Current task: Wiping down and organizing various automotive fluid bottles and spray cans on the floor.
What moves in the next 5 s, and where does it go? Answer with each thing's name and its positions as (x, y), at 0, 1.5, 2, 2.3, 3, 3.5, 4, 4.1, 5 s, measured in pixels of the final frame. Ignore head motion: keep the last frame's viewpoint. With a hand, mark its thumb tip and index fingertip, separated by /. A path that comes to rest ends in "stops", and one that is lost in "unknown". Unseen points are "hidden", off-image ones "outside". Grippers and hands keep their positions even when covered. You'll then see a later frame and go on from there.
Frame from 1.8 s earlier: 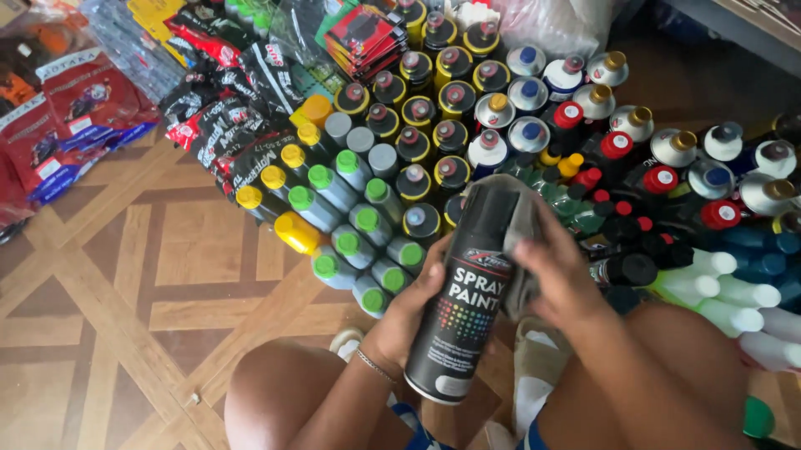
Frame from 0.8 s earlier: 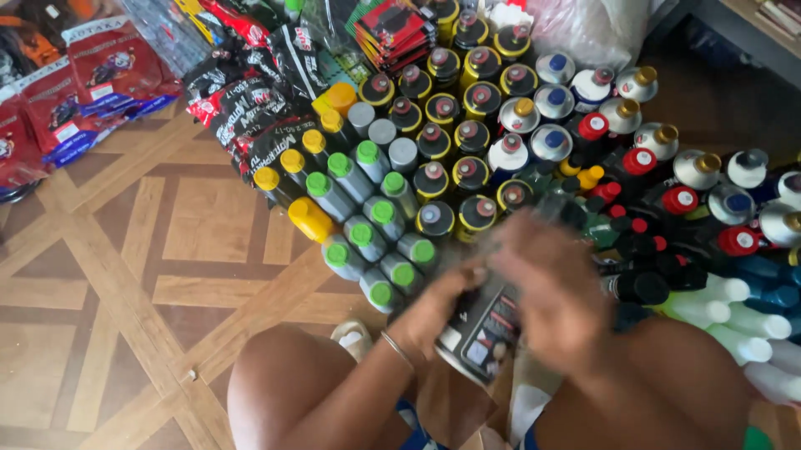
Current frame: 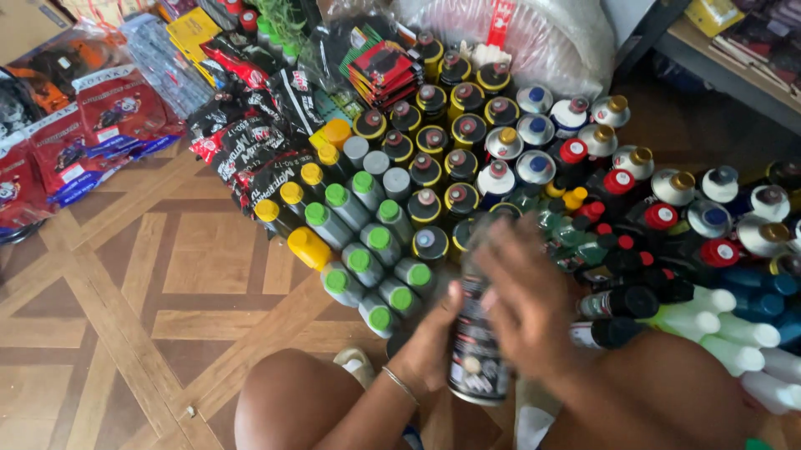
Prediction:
black spray paint can: (481, 323) (408, 277) (462, 315) (468, 331) (461, 323) (473, 337) (503, 364) (483, 340) (419, 302)
gray cleaning cloth: (491, 244) (429, 344) (461, 303) (463, 281) (490, 329) (508, 295) (525, 264) (469, 250) (462, 318)
left hand: (453, 281)/(497, 288) (364, 239)/(412, 238) (435, 258)/(457, 244) (437, 267)/(475, 266) (421, 275)/(454, 263) (443, 267)/(481, 283) (468, 287)/(513, 312) (440, 266)/(483, 274) (368, 243)/(417, 240)
right hand: (489, 290)/(484, 250) (438, 368)/(442, 294) (469, 323)/(486, 260) (475, 284)/(486, 226) (465, 291)/(470, 231) (498, 289)/(470, 263) (568, 233)/(574, 215) (506, 270)/(489, 243) (455, 356)/(437, 314)

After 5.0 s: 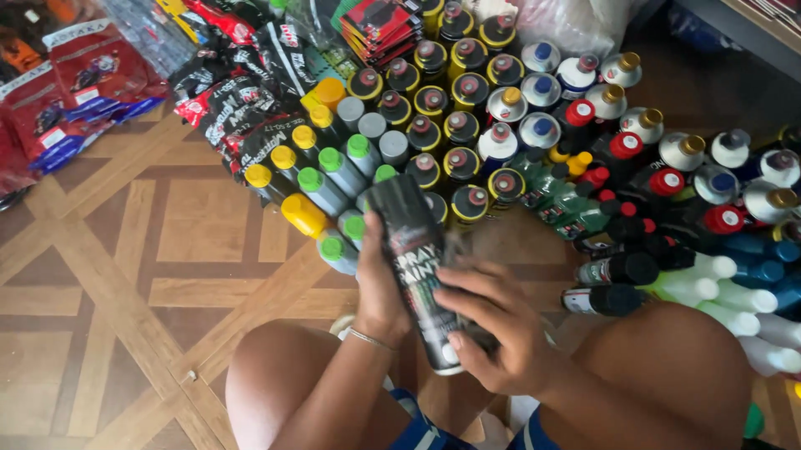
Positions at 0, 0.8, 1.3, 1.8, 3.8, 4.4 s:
black spray paint can: (419, 275) (358, 242) (454, 219) (442, 273) (483, 308) hidden
gray cleaning cloth: (466, 294) (445, 342) (535, 213) (595, 197) hidden (470, 313)
left hand: (366, 214)/(418, 211) (275, 220)/(315, 185) (413, 231)/(384, 191) (445, 291)/(444, 257) (586, 399)/(630, 326) (409, 212)/(400, 162)
right hand: (458, 333)/(440, 289) (458, 300)/(421, 280) (535, 194)/(535, 168) (607, 184)/(618, 151) unknown

